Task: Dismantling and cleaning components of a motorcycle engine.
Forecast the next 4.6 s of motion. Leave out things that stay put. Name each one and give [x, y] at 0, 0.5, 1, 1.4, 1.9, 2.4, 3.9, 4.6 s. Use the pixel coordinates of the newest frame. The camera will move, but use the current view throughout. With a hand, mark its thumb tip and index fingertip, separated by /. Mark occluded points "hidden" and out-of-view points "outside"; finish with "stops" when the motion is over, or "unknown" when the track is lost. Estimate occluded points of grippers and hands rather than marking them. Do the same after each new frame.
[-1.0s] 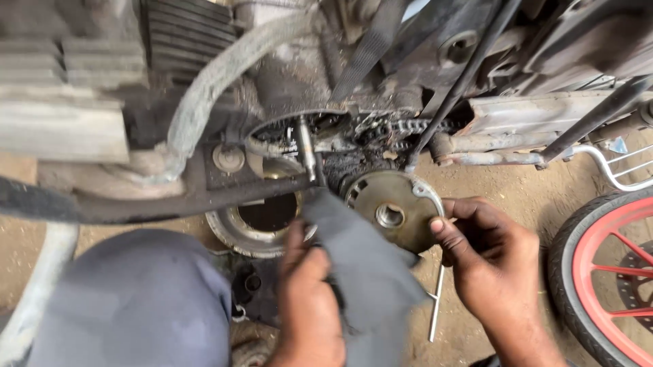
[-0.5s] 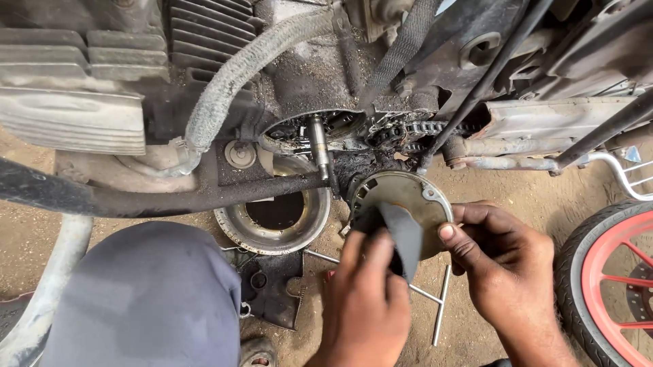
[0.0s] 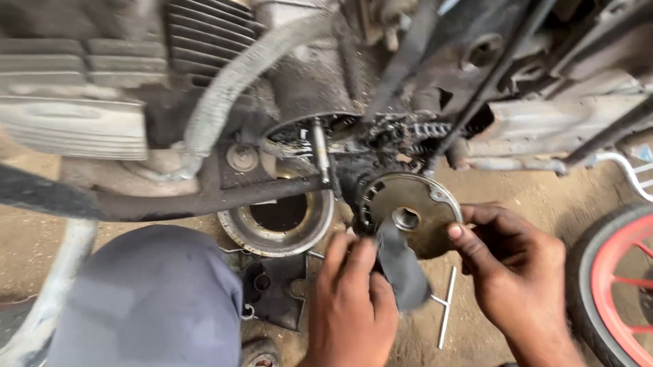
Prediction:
dark gray cloth rag: [400, 267] [411, 251] [400, 274] [416, 228] [395, 222] [378, 224] [392, 261] [384, 257]
round metal engine plate: [408, 216] [405, 214] [407, 217] [437, 204] [400, 204] [409, 208] [402, 207] [400, 205]
left hand: [376, 282]/[370, 263] [391, 270]/[395, 226] [395, 252]/[377, 266] [393, 244]/[376, 239] [407, 262]/[402, 233] [392, 262]/[398, 227] [381, 256]/[386, 228] [397, 269]/[410, 246]
right hand: [453, 229]/[456, 217] [447, 230]/[449, 220] [451, 230]/[453, 219] [448, 230]/[449, 220] [440, 229]/[443, 218] [446, 224]/[448, 213] [445, 221]/[448, 212] [444, 218]/[447, 208]

